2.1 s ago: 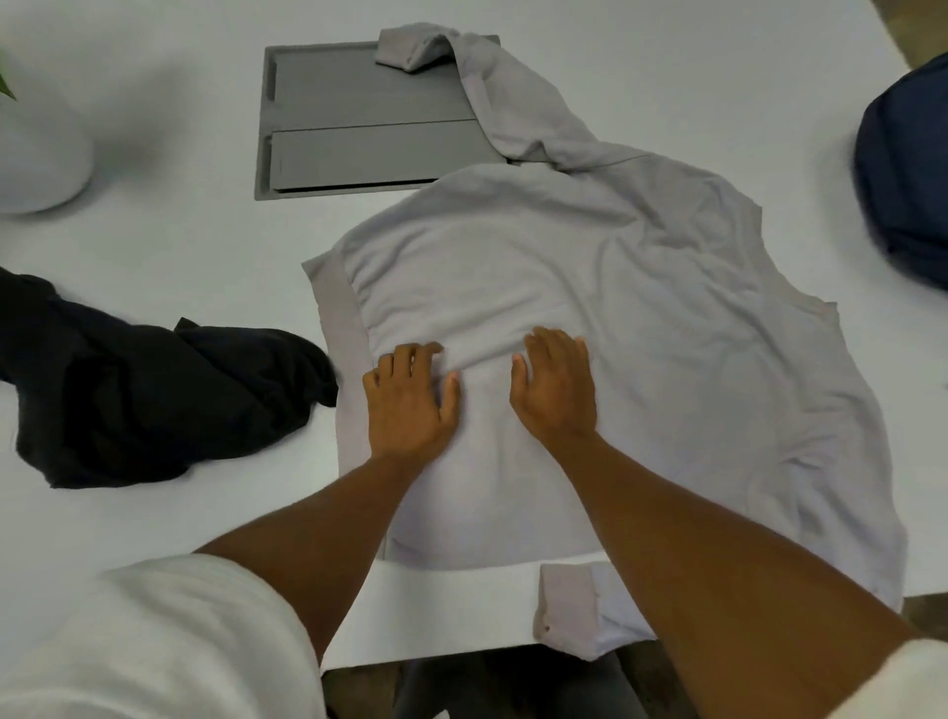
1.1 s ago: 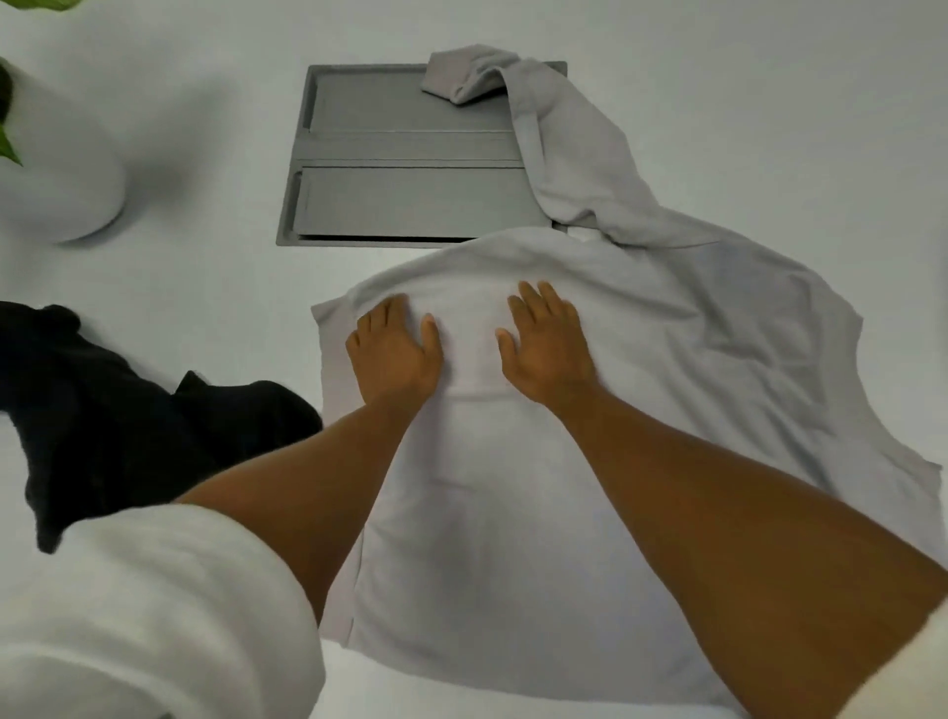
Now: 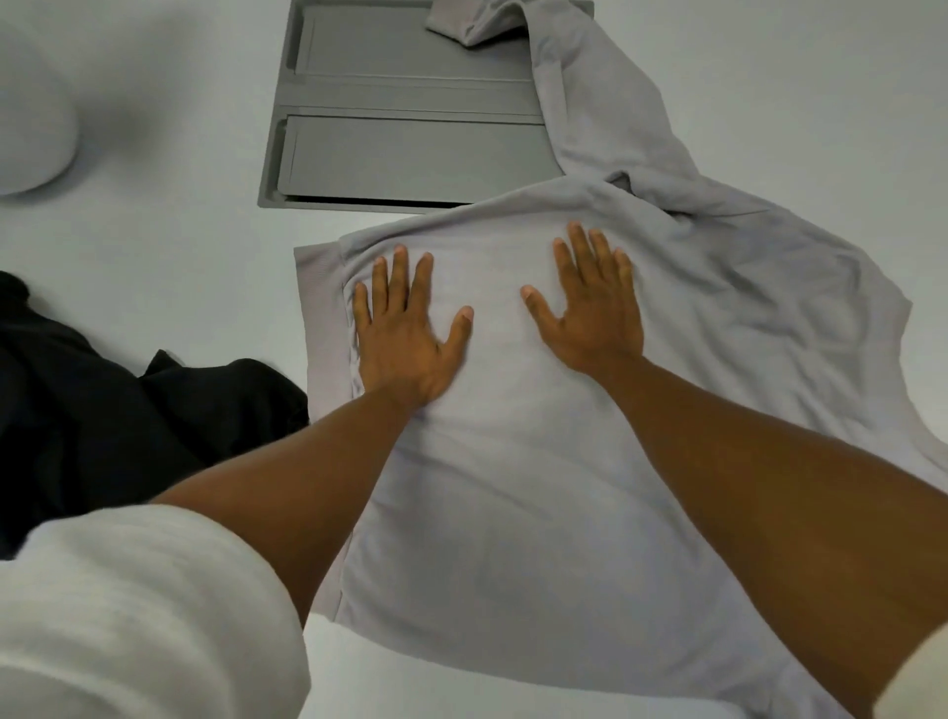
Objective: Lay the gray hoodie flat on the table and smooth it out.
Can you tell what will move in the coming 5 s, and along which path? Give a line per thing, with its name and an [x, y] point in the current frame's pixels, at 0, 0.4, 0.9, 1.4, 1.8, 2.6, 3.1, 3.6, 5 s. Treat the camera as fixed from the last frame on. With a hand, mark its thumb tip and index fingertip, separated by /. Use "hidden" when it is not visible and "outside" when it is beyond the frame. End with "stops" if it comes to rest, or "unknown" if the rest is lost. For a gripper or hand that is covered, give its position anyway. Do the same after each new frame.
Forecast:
gray sweatshirt: [622, 415] [620, 419] [616, 432] [628, 444] [636, 455] [627, 482] [641, 488] [655, 488] [713, 473]
left hand: [460, 310]/[420, 256] [452, 313]/[434, 276] [456, 309]/[421, 260] [477, 455]/[463, 397] [459, 488]/[435, 429] [585, 553]/[555, 476] [592, 554]/[555, 484] [640, 542]/[598, 465] [931, 301]/[902, 292]
right hand: [532, 291]/[565, 244] [495, 332]/[506, 295] [564, 332]/[594, 291] [534, 412]/[556, 368] [539, 408]/[564, 359] [644, 542]/[688, 500] [792, 582]/[850, 566] [825, 580]/[880, 580] outside/[947, 481]

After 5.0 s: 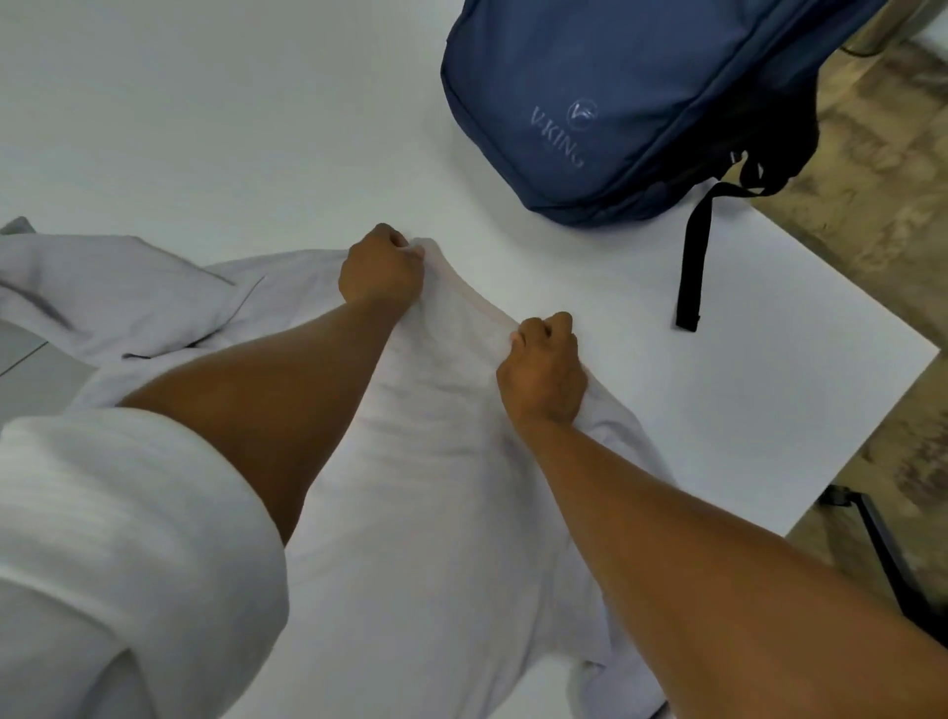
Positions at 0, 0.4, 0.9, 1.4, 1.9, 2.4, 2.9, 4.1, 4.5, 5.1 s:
gray sweatshirt: [393, 482] [373, 482] [367, 490] [370, 491] [369, 488] [366, 485] [334, 496] [346, 535] [348, 533] [356, 528]
left hand: [412, 242]/[401, 246] [449, 270]/[427, 234] [445, 318]/[415, 269] [449, 324]/[424, 280] [450, 320]/[417, 270] [438, 320]/[423, 293] [432, 438]/[398, 400] [357, 628]/[285, 594] [358, 641]/[279, 617] [352, 657]/[270, 621]
right hand: [526, 342]/[528, 343] [536, 324]/[535, 316] [475, 356]/[494, 321] [525, 347]/[516, 310] [566, 363]/[535, 326] [569, 361]/[534, 323] [453, 412]/[458, 377] [381, 537]/[401, 468] [388, 545]/[415, 473] [414, 559]/[430, 479]

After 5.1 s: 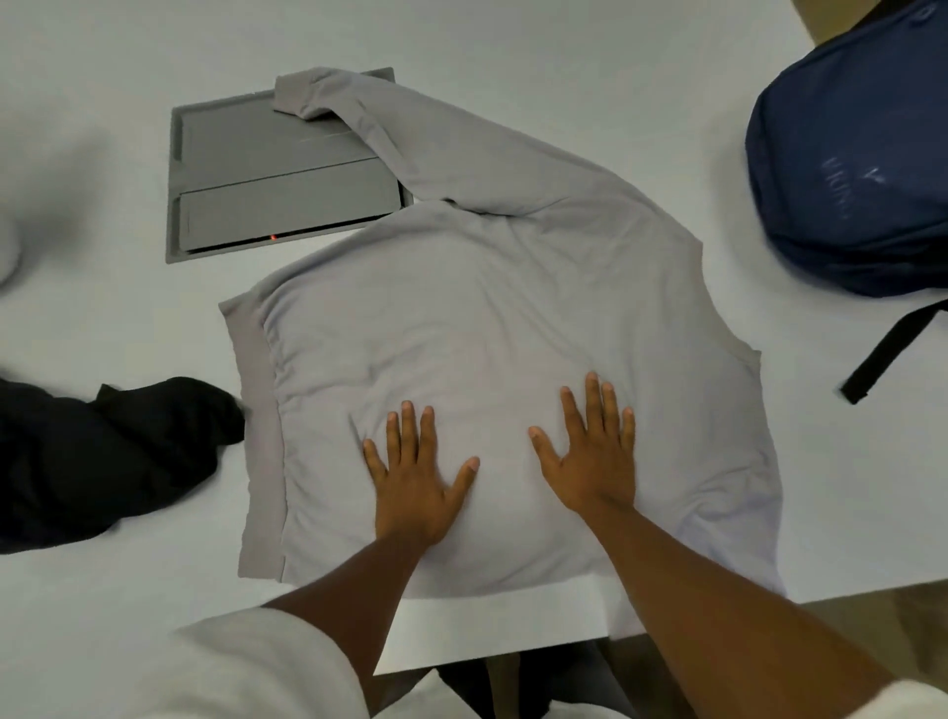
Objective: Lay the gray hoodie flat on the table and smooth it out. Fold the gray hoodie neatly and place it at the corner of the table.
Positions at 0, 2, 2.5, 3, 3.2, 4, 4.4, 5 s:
gray sweatshirt: [511, 385] [494, 361] [486, 329] [477, 313] [479, 312] [483, 325] [488, 323] [476, 330]
right hand: [540, 429]/[574, 388] [813, 456]/[812, 461] [713, 301]/[721, 281] [692, 268]/[698, 259] [659, 309]/[687, 295] [671, 397]/[673, 405] [667, 345]/[650, 351] [579, 389]/[587, 387]

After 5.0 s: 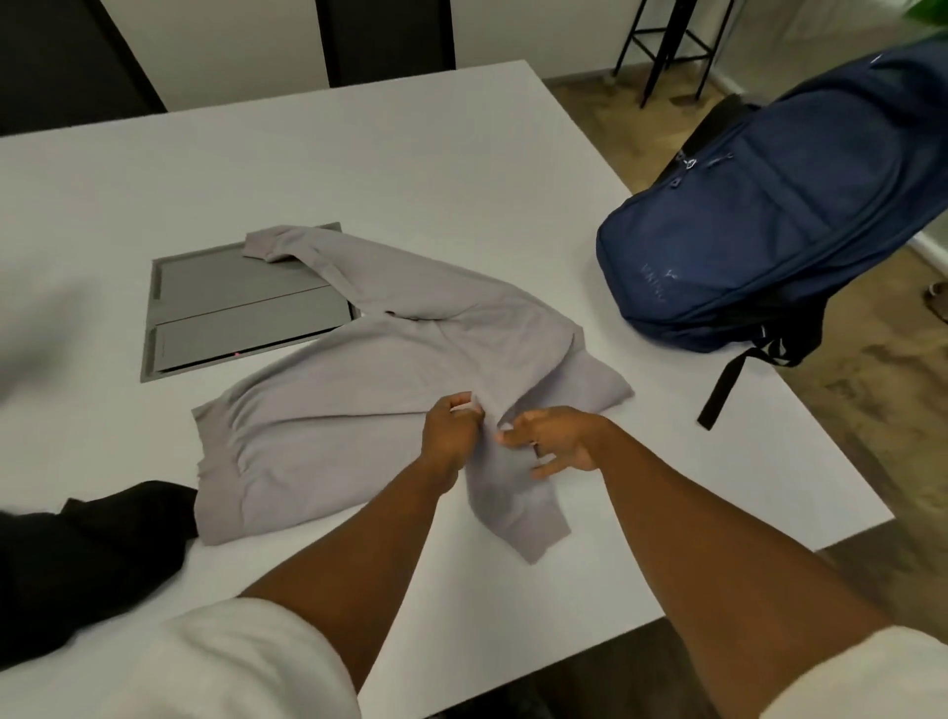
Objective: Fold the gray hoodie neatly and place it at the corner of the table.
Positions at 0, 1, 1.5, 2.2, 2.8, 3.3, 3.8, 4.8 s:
gray sweatshirt: [415, 400] [408, 396] [415, 390] [412, 391] [400, 380] [413, 391] stops
left hand: [475, 415]/[476, 403] [404, 324]/[405, 326] [438, 257]/[443, 299] [386, 377]/[371, 383] [353, 421]/[358, 428] [269, 452]/[243, 452] [264, 447]/[236, 489] [234, 467]/[211, 476]
right hand: [494, 433]/[504, 436] [460, 285]/[462, 292] [499, 241]/[494, 233] [513, 361]/[494, 354] [444, 358]/[427, 347] [432, 409]/[434, 414] [452, 370]/[451, 372] [503, 393]/[512, 390]

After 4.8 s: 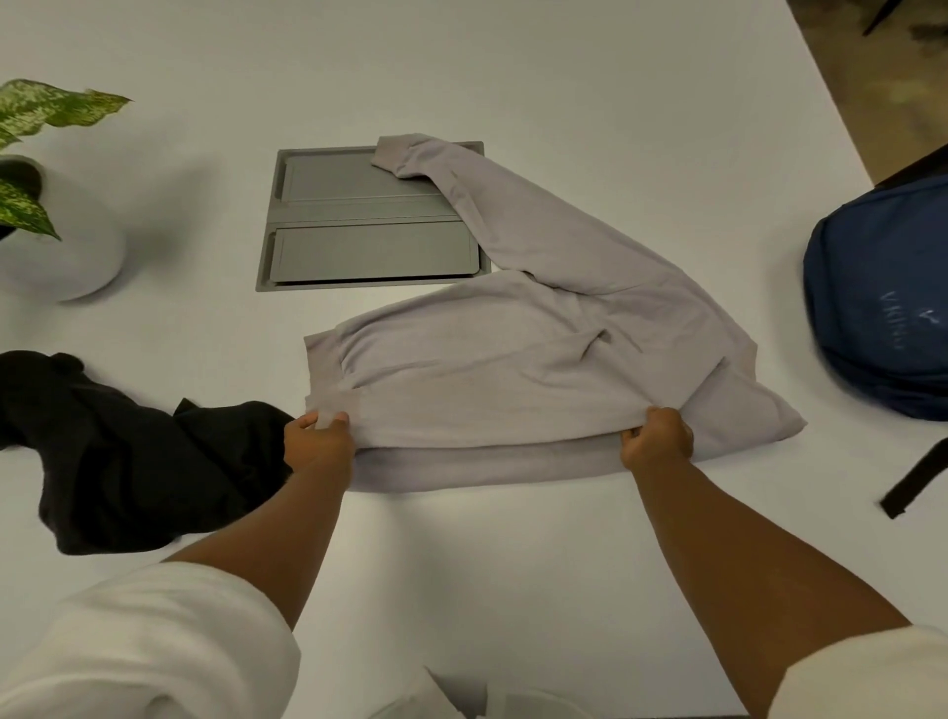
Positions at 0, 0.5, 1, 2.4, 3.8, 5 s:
gray sweatshirt: [541, 378] [545, 377] [581, 385] [565, 382] [552, 376] [555, 371]
left hand: [342, 414]/[317, 416] [439, 377]/[434, 369] [622, 330]/[590, 313] [617, 328]/[608, 331] [570, 461]/[588, 440] [564, 356]/[531, 342]
right hand: [648, 410]/[657, 406] [665, 399]/[667, 410] [697, 352]/[697, 369] [731, 383]/[730, 378] [693, 430]/[688, 428] [641, 358]/[658, 352]

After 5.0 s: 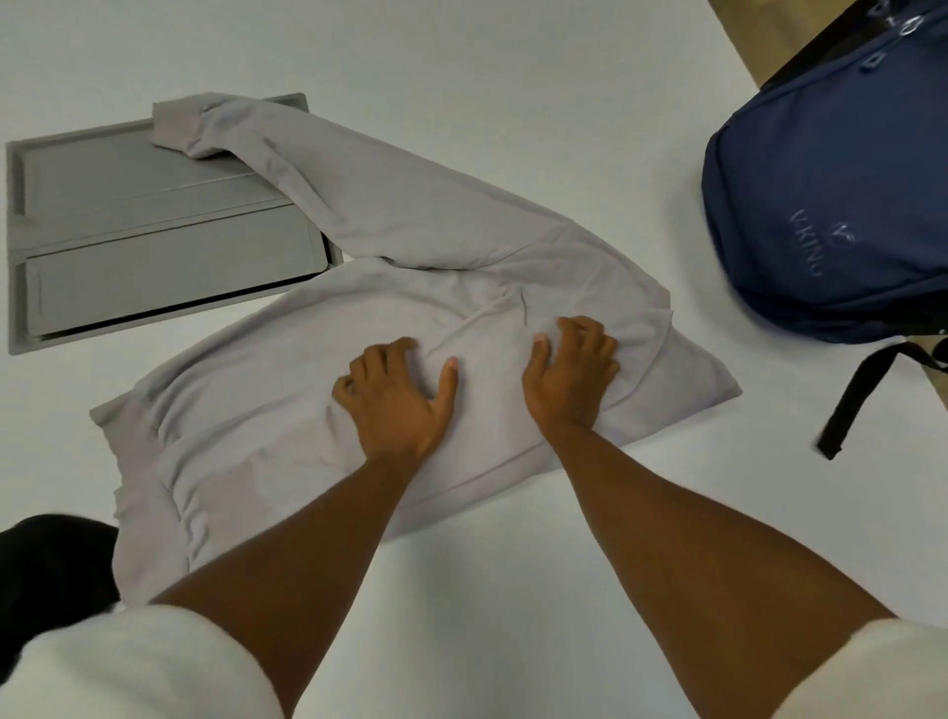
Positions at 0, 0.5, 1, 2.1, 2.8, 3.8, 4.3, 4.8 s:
gray sweatshirt: [444, 378] [475, 379] [452, 378] [453, 375] [438, 385] [424, 383] [414, 392] [426, 380]
left hand: [447, 360]/[408, 348] [530, 294]/[521, 317] [497, 272]/[473, 286] [484, 262]/[463, 252] [432, 324]/[420, 348] [283, 441]/[259, 451] [231, 468]/[210, 492] [332, 444]/[332, 415]
right hand: [542, 340]/[561, 328] [638, 318]/[638, 331] [671, 294]/[655, 313] [651, 317]/[656, 326] [598, 361]/[594, 363] [368, 444]/[370, 411] [328, 460]/[335, 424] [348, 434]/[349, 405]

